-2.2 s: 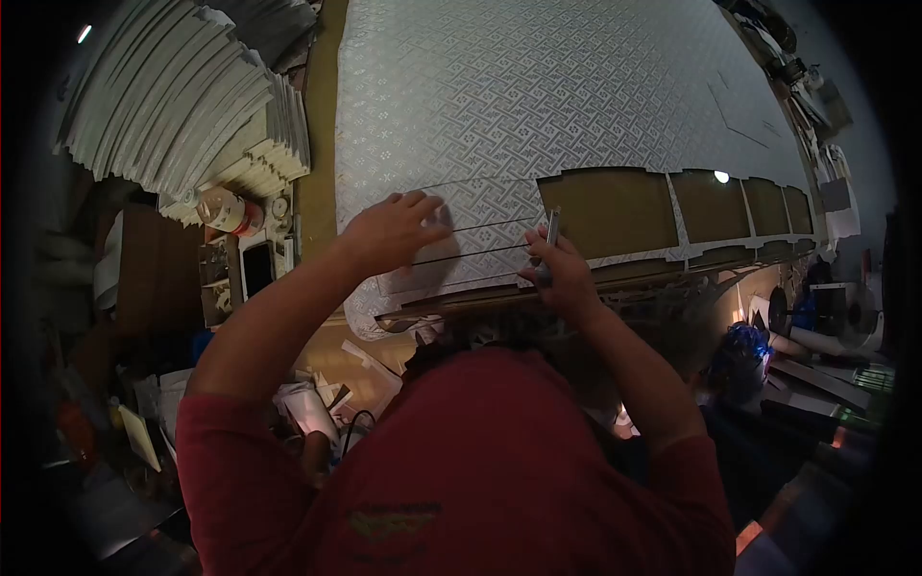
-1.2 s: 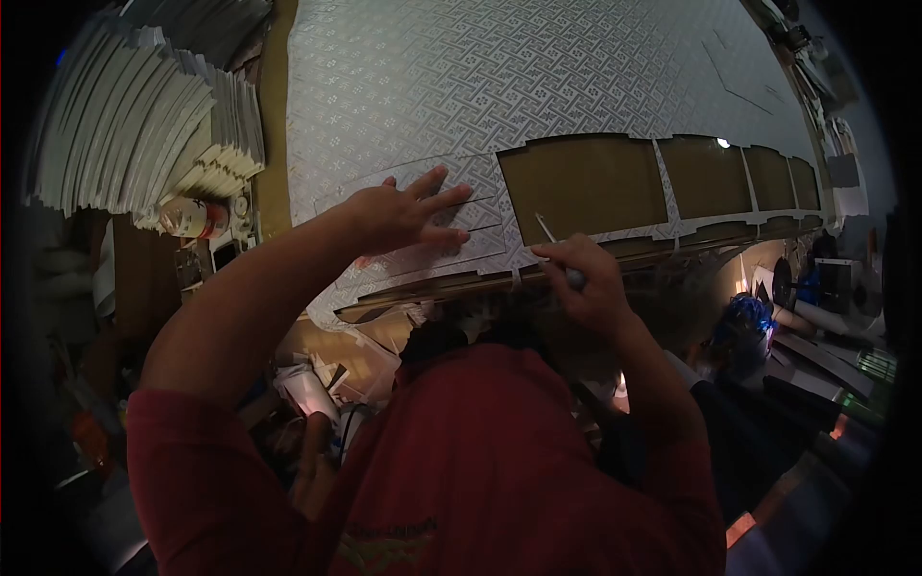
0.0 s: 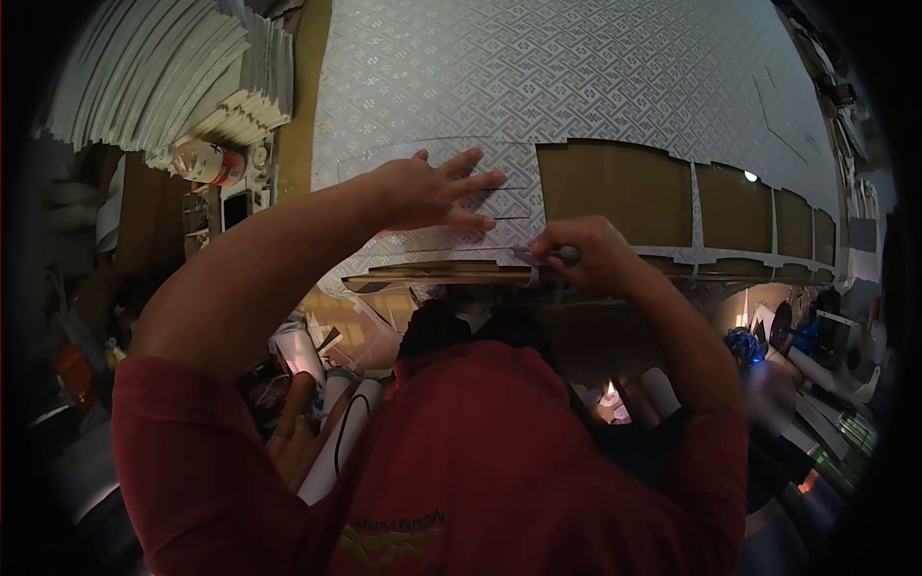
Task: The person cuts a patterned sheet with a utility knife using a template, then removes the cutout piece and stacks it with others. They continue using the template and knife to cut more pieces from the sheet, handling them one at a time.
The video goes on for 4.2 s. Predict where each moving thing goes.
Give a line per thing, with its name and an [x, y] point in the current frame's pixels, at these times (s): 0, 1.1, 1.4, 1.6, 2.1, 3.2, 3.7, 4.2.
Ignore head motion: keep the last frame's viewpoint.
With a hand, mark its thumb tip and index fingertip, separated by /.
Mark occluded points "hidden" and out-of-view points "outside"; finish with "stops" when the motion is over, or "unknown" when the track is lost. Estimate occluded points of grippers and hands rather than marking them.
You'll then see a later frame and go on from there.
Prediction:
grey utility knife: [546, 252] [565, 268] [563, 267] [552, 272] [550, 268] [543, 168] [563, 153] [536, 128]
clear template with dark lines: [429, 202] [449, 197] [448, 196] [442, 195] [443, 196] [439, 190] stops
left hand: [434, 208]/[487, 222] [434, 207]/[484, 224] [441, 205]/[487, 222] [442, 212]/[485, 225] [419, 219]/[488, 224] [445, 217]/[490, 221] [448, 212]/[486, 221] [448, 206]/[491, 217]
right hand: [541, 265]/[538, 254] [557, 266]/[563, 259] [554, 263]/[563, 258] [545, 264]/[555, 261] [540, 261]/[551, 259] [534, 162]/[544, 159] [555, 155]/[561, 146] [537, 139]/[535, 134]

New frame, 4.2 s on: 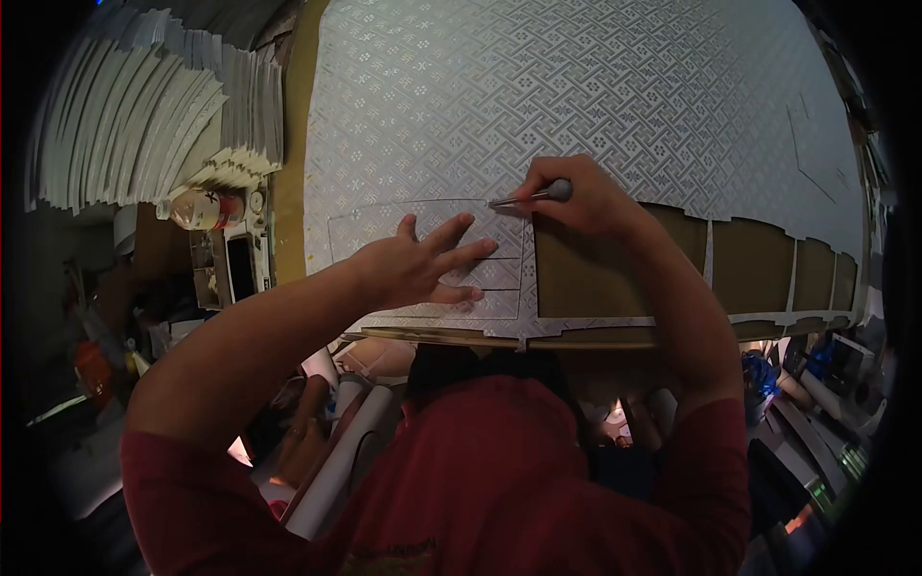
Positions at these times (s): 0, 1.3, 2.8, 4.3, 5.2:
grey utility knife: [530, 196] [495, 231] [368, 196] [351, 195] [329, 199]
clear template with dark lines: [422, 261] [386, 273] [400, 264] [389, 265] [383, 264]
left hand: [436, 276]/[480, 288] [439, 287]/[476, 296] [460, 300]/[489, 275] [473, 304]/[497, 247] [472, 296]/[496, 245]
right hand: [530, 210]/[529, 203] [484, 225]/[497, 222] [369, 209]/[363, 199] [351, 208]/[351, 199] [329, 206]/[329, 197]

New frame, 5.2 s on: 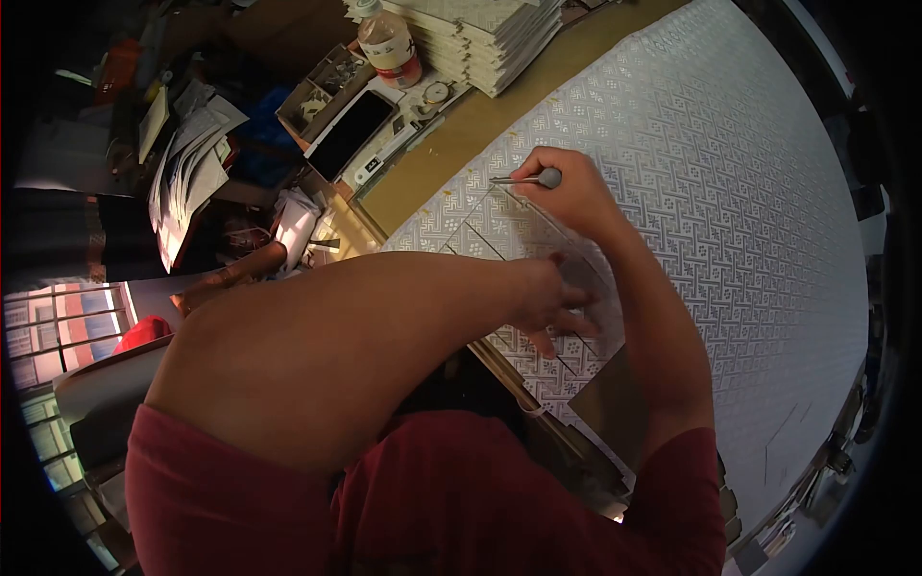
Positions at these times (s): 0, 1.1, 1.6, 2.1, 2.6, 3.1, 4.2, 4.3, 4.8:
grey utility knife: [527, 179] [420, 233] [692, 321] [601, 411] [652, 311] [553, 313] [504, 337] [512, 357] [567, 481]
clear template with dark lines: [526, 276] [524, 304] [526, 292] [536, 300] [597, 274] [679, 260] stops
patterned cutout piece: hidden hidden hidden [534, 301] [534, 301] [523, 300] [502, 310] [511, 330] [536, 418]
left hand: [549, 354]/[593, 334] [552, 362]/[581, 331] [534, 320]/[552, 351] [481, 255]/[517, 235] [446, 215]/[446, 211] [446, 215]/[448, 210] [439, 224]/[440, 214] [442, 228]/[446, 219] [450, 254]/[457, 246]
right hand: [523, 183]/[527, 176] [433, 270]/[418, 253] [678, 322]/[682, 311] [577, 406]/[592, 395] [614, 314]/[636, 304] [516, 331]/[532, 315] [468, 357]/[471, 336] [480, 376]/[487, 360] [521, 489]/[531, 485]

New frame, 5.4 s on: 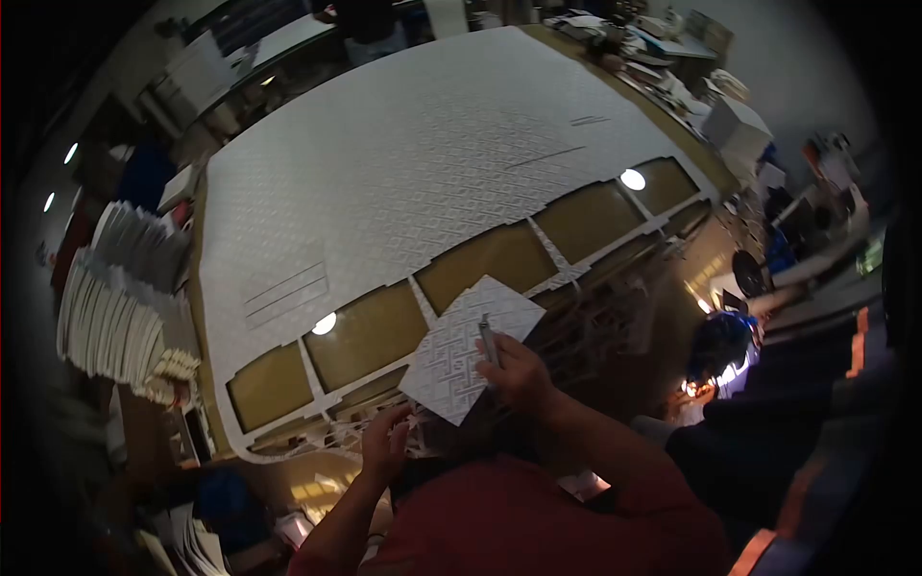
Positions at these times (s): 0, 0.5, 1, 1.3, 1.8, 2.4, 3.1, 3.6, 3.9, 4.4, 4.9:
grey utility knife: [490, 346] [504, 343] [569, 177] [546, 149] [608, 104] [594, 121] [594, 134] [602, 135] [610, 148] [626, 175] [682, 226]
patterned cutout piece: [468, 347] [477, 347] [551, 201] [538, 141] [541, 144] hidden hidden hidden hidden hidden hidden
small stack of patterned cutouts: [540, 138] [540, 138] [540, 138] [540, 138] [546, 143] [546, 147] [547, 160] [556, 171] [563, 177] [580, 189] [631, 255]
left hand: [409, 425]/[406, 408] [444, 411]/[425, 377] [457, 367]/[457, 352] [518, 261]/[516, 242] [519, 152]/[491, 154] [519, 152]/[491, 161] [529, 157]/[497, 164] [543, 181]/[521, 154] [546, 197]/[501, 174] [559, 217]/[537, 205] [623, 291]/[603, 279]
right hand: [487, 379]/[482, 370] [507, 372]/[498, 364] [564, 207]/[556, 195] [551, 169]/[543, 159] [587, 112]/[598, 103] [594, 132]/[588, 121] [582, 147]/[584, 132] [602, 145]/[605, 126] [604, 162]/[605, 140] [615, 187]/[621, 164] [667, 240]/[678, 211]

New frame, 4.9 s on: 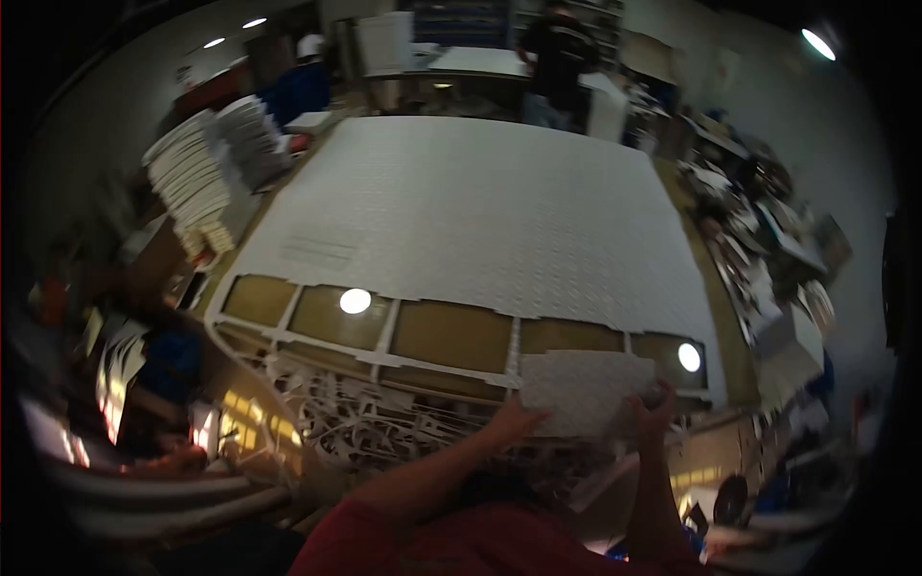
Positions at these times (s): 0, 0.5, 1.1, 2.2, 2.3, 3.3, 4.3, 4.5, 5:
grey utility knife: [654, 396] [696, 450] [835, 361] hidden hidden [573, 463] [469, 338] [475, 335] [463, 336]
small stack of patterned cutouts: [585, 392] [637, 424] [819, 333] [803, 332] [808, 327] hidden hidden hidden hidden
left hand: [547, 412]/[542, 393] [607, 454]/[595, 434] [724, 427]/[719, 412] [647, 448]/[635, 445] [642, 456]/[629, 450] [460, 549]/[450, 538] [373, 468]/[365, 457] [366, 415]/[365, 401] [346, 308]/[345, 289]
right hand: [631, 400]/[659, 380] [675, 440]/[693, 440] [824, 346]/[837, 351] [821, 346]/[829, 344] [817, 342]/[823, 340] [561, 462]/[563, 454] [452, 354]/[460, 326] [454, 354]/[462, 339] [432, 347]/[449, 331]

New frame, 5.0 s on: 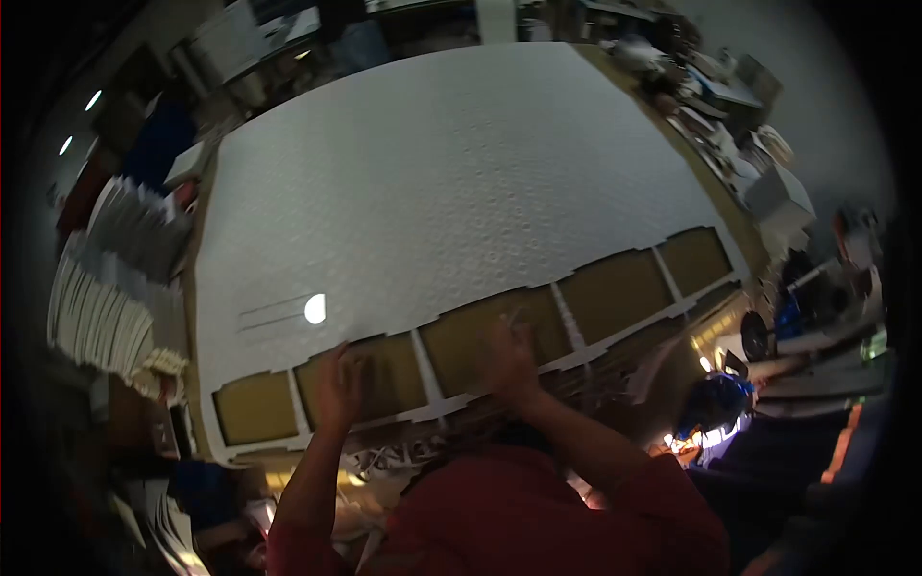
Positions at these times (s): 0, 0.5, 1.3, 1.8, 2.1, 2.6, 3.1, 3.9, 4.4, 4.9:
grey utility knife: [509, 328] [498, 337] [511, 326] [583, 243] [578, 233] [590, 234] [590, 241] [597, 248] [588, 279] [404, 394]
clear template with dark lines: [281, 310] [250, 274] stops
large white patterned sheet: [432, 166] [432, 166] [439, 170] [440, 162] [417, 173] [407, 178] [450, 180] [471, 182] [396, 196] [390, 201]
left hand: [359, 366]/[344, 346] [287, 294]/[266, 275] [305, 348]/[285, 329] [274, 371]/[280, 375] [282, 361]/[288, 375] [293, 366]/[297, 376] [298, 389]/[287, 393] [302, 359]/[302, 375] [291, 407]/[304, 422] [286, 415]/[302, 414]
right hand: [480, 356]/[492, 331] [476, 352]/[487, 332] [490, 346]/[500, 331] [581, 268]/[575, 256] [586, 260]/[576, 250] [585, 254]/[584, 252] [588, 268]/[583, 258] [588, 269]/[584, 258] [576, 302]/[569, 279] [406, 422]/[396, 404]

